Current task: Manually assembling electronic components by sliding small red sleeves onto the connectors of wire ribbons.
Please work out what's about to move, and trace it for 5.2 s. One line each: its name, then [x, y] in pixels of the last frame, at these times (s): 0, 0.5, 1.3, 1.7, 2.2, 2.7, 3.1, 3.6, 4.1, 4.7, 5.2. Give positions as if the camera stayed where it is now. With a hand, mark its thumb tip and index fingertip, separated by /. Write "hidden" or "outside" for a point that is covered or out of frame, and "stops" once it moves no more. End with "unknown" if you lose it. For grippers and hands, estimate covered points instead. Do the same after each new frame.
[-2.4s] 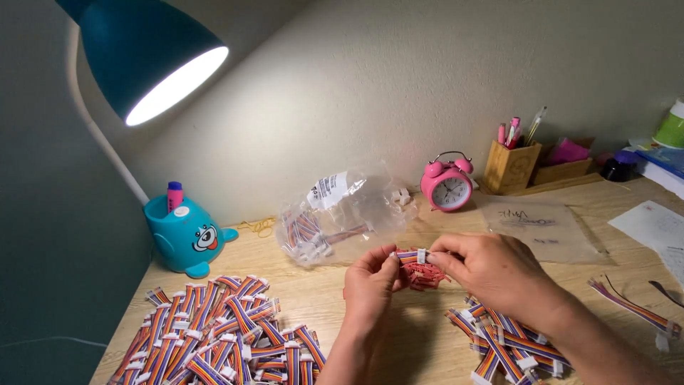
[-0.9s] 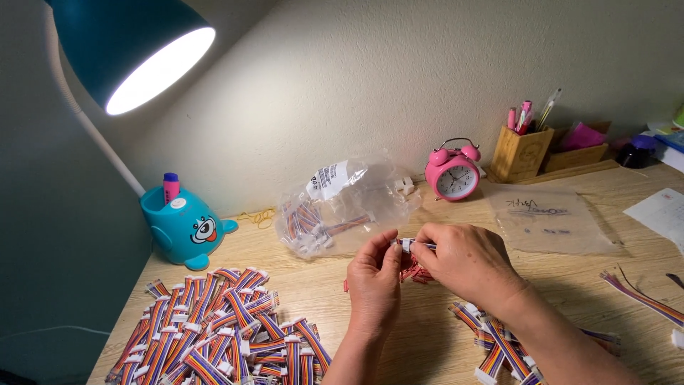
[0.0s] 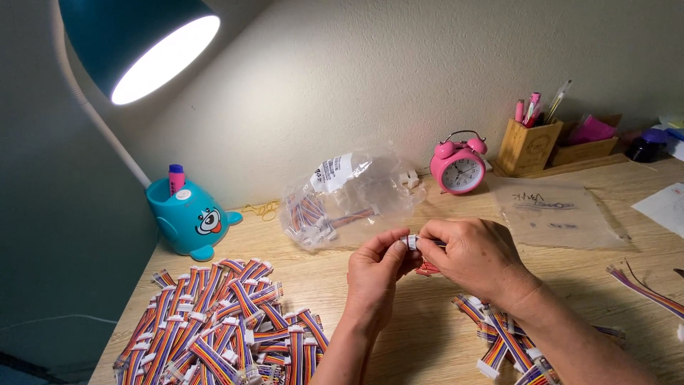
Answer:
multicolored wire ribbon with white connector: [405, 243] [409, 245] [407, 242] [415, 244] [349, 364] [349, 364] hidden hidden hidden hidden hidden
multicolored wire ribbon with white connector: [427, 243] [429, 246] [431, 244] [426, 244] [430, 267] [390, 208] [399, 220] [404, 226] [406, 223] [406, 238] [412, 245]
small red sleeve: hidden hidden hidden hidden hidden hidden hidden [422, 243] [414, 243] [407, 247] [406, 248]
left hand: [403, 244]/[407, 233] [408, 246]/[412, 238] [404, 244]/[405, 235] [406, 242]/[408, 233] [344, 279]/[349, 274] [359, 220]/[360, 220] [370, 234]/[371, 233] [375, 236]/[376, 234] [378, 233]/[382, 232] [394, 237]/[397, 237] [404, 243]/[411, 243]
right hand: [422, 239]/[425, 247] [425, 241]/[427, 253] [420, 243]/[430, 254] [426, 242]/[434, 252] [432, 270]/[426, 272] [445, 223]/[442, 221] [420, 266]/[428, 263] [427, 243]/[420, 241] [419, 236]/[420, 241] [411, 250]/[406, 237] [410, 253]/[407, 242]

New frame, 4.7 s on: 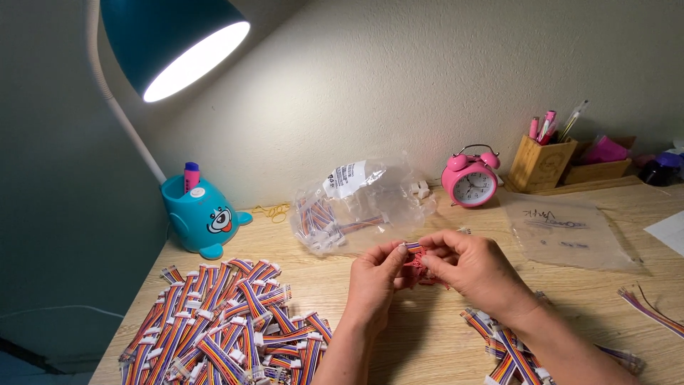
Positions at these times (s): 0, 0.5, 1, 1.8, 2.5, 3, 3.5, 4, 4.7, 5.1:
multicolored wire ribbon with white connector: [417, 248] [422, 256] [421, 257] [416, 253] [417, 252] [420, 255] [417, 252] [424, 251] [434, 250] [434, 250]
left hand: [404, 247]/[407, 247] [415, 253]/[422, 254] [417, 256]/[423, 255] [411, 251]/[415, 246] [413, 252]/[413, 246] [414, 254]/[415, 246] [412, 251]/[413, 244] [420, 252]/[416, 246] [401, 247]/[402, 246] [400, 247]/[402, 245]
right hand: [422, 261]/[417, 247] [421, 263]/[418, 253] [418, 262]/[415, 251] [417, 257]/[407, 245] [418, 257]/[410, 242] [421, 258]/[413, 245] [421, 257]/[413, 242] [421, 259]/[422, 247] outside outside

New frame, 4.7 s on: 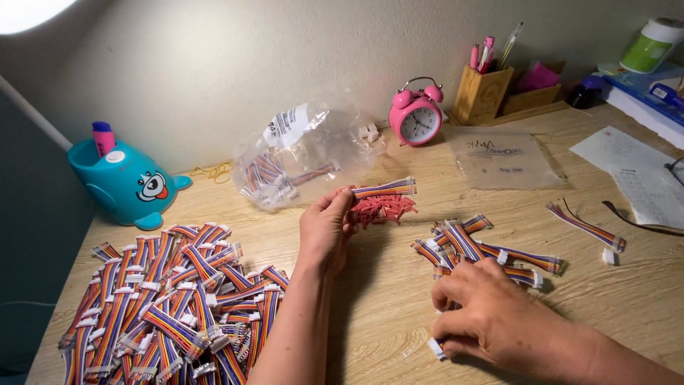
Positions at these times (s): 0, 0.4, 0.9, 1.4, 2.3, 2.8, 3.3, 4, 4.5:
multicolored wire ribbon with white connector: [383, 189] [383, 190] [385, 190] [387, 192] [365, 196] [366, 195] [368, 194] [372, 196] [373, 197]
multicolored wire ribbon with white connector: [449, 344] [435, 311] [444, 306] [453, 238] [388, 194] stops
left hand: [350, 190]/[352, 190] [349, 191]/[351, 189] [352, 191]/[352, 190] [353, 192]/[355, 190] [366, 195]/[372, 189] [366, 196]/[371, 190] [369, 195]/[375, 190] stops
right hand: [434, 353]/[435, 343] [449, 347]/[445, 320] [434, 331]/[438, 305] [433, 241]/[428, 244] [380, 194]/[388, 200] [380, 193]/[385, 199] [382, 192]/[384, 202] [388, 194]/[393, 211] [382, 195]/[387, 214]

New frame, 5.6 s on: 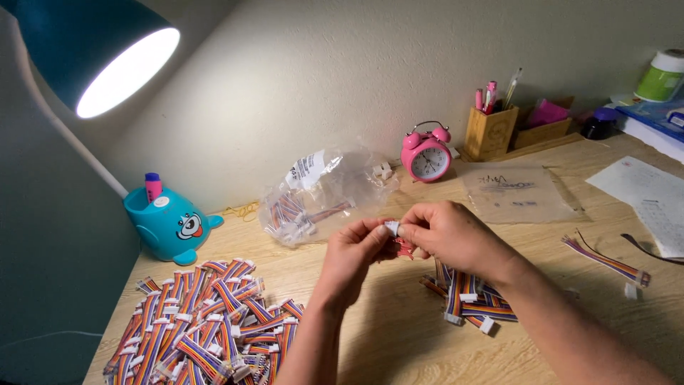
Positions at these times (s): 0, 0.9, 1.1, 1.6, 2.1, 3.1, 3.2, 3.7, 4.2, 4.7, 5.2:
multicolored wire ribbon with white connector: [387, 228] [325, 342] [325, 342] hidden hidden hidden hidden hidden hidden hidden hidden
multicolored wire ribbon with white connector: [405, 229] [403, 237] [351, 195] [373, 208] [374, 213] [388, 227] [394, 230] [399, 231] stops
small red sleeve: hidden hidden hidden hidden [408, 230] [386, 237] [392, 239] [394, 234] [392, 233] stops
left hand: [387, 229]/[391, 222] [393, 231]/[393, 225] [317, 211]/[323, 209] [341, 221]/[346, 221] [346, 224]/[349, 223] [376, 228]/[376, 229] [378, 229]/[378, 228] [391, 231]/[392, 228] [392, 227]/[390, 224] [385, 228]/[380, 224] [384, 231]/[386, 223]
right hand: [401, 231]/[402, 239] [407, 248]/[402, 259] [422, 192]/[421, 190] [407, 250]/[419, 257] [411, 230]/[407, 227] [392, 242]/[391, 235] [399, 235]/[392, 223] [403, 240]/[383, 198] [400, 235]/[380, 199] [388, 238]/[388, 226] [391, 234]/[390, 227]

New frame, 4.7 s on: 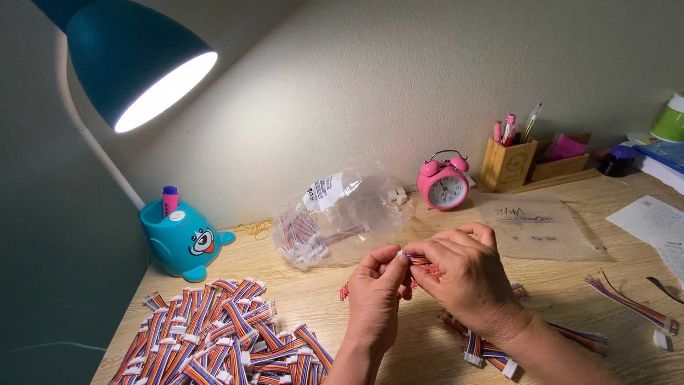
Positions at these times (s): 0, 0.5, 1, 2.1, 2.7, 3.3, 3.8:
multicolored wire ribbon with white connector: [420, 261] [421, 259] [417, 259] [414, 243] [422, 251] [404, 263] [406, 262]
multicolored wire ribbon with white connector: [473, 346] [473, 346] [473, 346] [478, 341] [468, 291] [429, 266] [432, 265]
left hand: [404, 256]/[398, 251] [402, 259]/[404, 250] [403, 259]/[403, 250] [383, 255]/[378, 246] [388, 260]/[388, 249] [404, 266]/[407, 255] [406, 267]/[409, 254]
right hand: [408, 267]/[409, 255] [411, 263]/[411, 256] [410, 261]/[409, 255] [476, 357]/[474, 354] [461, 293]/[460, 295] [419, 261]/[426, 268] [422, 261]/[427, 268]

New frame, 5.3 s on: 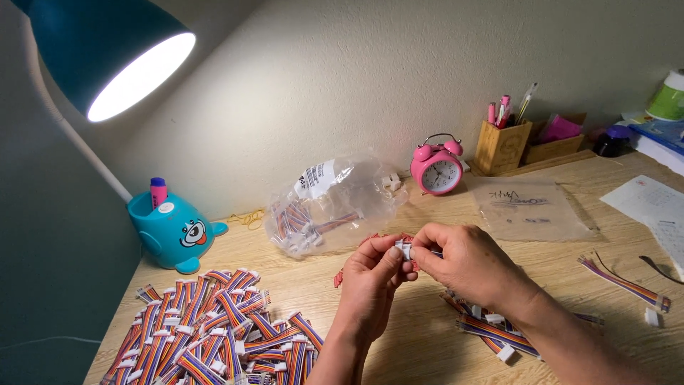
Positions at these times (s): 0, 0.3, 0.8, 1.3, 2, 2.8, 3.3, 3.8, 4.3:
multicolored wire ribbon with white connector: [400, 248] [398, 245] [403, 247] [403, 252] [397, 249] [331, 356] hidden hidden hidden
multicolored wire ribbon with white connector: [425, 252] [428, 246] [426, 248] [420, 255] [417, 253] [389, 243] [380, 211] [381, 220] [387, 223]
left hand: [399, 250]/[401, 243] [397, 248]/[398, 240] [402, 252]/[404, 243] [401, 254]/[403, 243] [396, 251]/[399, 242] [387, 243]/[387, 235] [352, 232]/[353, 225] [357, 240]/[357, 230] [361, 239]/[361, 231]
right hand: [412, 251]/[417, 261] [418, 245]/[423, 256] [421, 246]/[423, 256] [422, 254]/[425, 267] [416, 253]/[422, 268] [385, 255]/[388, 246] [402, 259]/[404, 255] [404, 235]/[399, 239] [397, 232]/[395, 232]

